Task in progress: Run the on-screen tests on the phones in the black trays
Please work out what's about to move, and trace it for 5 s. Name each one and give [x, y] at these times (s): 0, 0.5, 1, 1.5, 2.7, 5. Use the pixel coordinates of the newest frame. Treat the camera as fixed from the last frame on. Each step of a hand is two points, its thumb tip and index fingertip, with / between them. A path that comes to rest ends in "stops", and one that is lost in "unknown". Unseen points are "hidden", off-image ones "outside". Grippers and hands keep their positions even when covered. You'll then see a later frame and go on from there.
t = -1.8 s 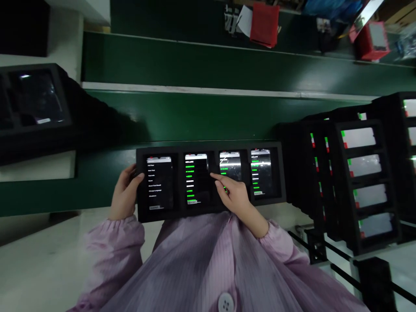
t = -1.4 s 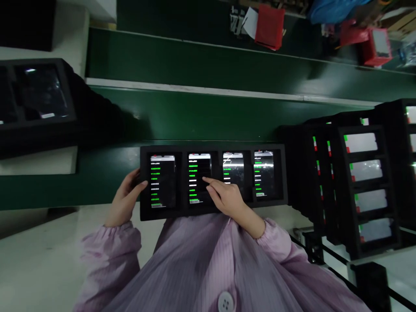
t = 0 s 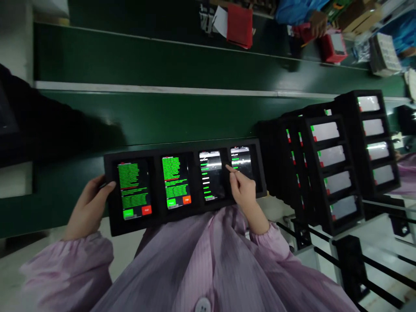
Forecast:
black tray holding four phones: [194, 179] [194, 179] [194, 179] [194, 179] [194, 179] [298, 176]
right hand: [231, 172]/[223, 166] [259, 184]/[246, 183] [245, 195]/[235, 196] [179, 216]/[182, 217] [188, 208]/[186, 211] [350, 264]/[334, 253]

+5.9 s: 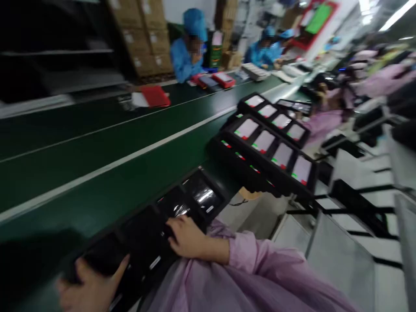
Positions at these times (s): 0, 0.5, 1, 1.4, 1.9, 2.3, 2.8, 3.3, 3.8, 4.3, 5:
right hand: [163, 241]/[160, 226] [153, 246]/[149, 239] [181, 210]/[183, 208] [177, 211]/[180, 209] [206, 189]/[207, 188] [203, 188]/[206, 185] [172, 236]/[168, 235] [174, 229]/[174, 227] [203, 193]/[199, 190] [185, 239]/[180, 239] [162, 268]/[162, 265]

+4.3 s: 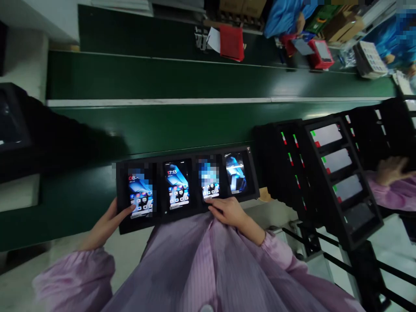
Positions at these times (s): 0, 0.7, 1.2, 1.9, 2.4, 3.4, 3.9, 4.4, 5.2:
left hand: [134, 200]/[130, 191] [141, 211]/[129, 197] [144, 201]/[118, 185] [143, 201]/[116, 182] [143, 198]/[114, 180] [140, 195]/[122, 181] [138, 194]/[121, 183] [133, 194]/[124, 184] [130, 187]/[122, 186]
right hand: [208, 207]/[203, 203] [182, 215]/[181, 211] [218, 204]/[214, 207] [244, 196]/[236, 193] [206, 209]/[203, 211] [242, 197]/[234, 197] [241, 190]/[233, 185] [211, 189]/[206, 185] [188, 190]/[182, 184]

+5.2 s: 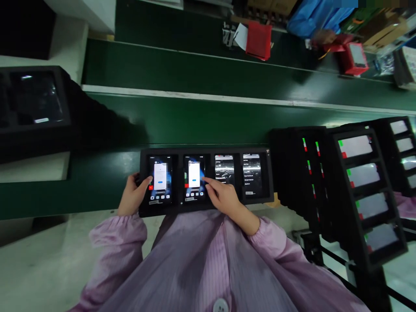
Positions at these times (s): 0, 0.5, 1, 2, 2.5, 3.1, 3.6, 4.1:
left hand: [151, 176]/[143, 173] [147, 173]/[144, 170] [153, 165]/[143, 166] [144, 173]/[140, 170] [146, 183]/[142, 178] [149, 178]/[145, 174] [151, 169]/[144, 166] [148, 189]/[143, 179]
right hand: [205, 185]/[198, 179] [200, 177]/[196, 173] [220, 175]/[213, 168] [244, 181]/[236, 175] [226, 181]/[221, 173] [239, 177]/[233, 169] [205, 180]/[199, 175] [210, 204]/[204, 200]

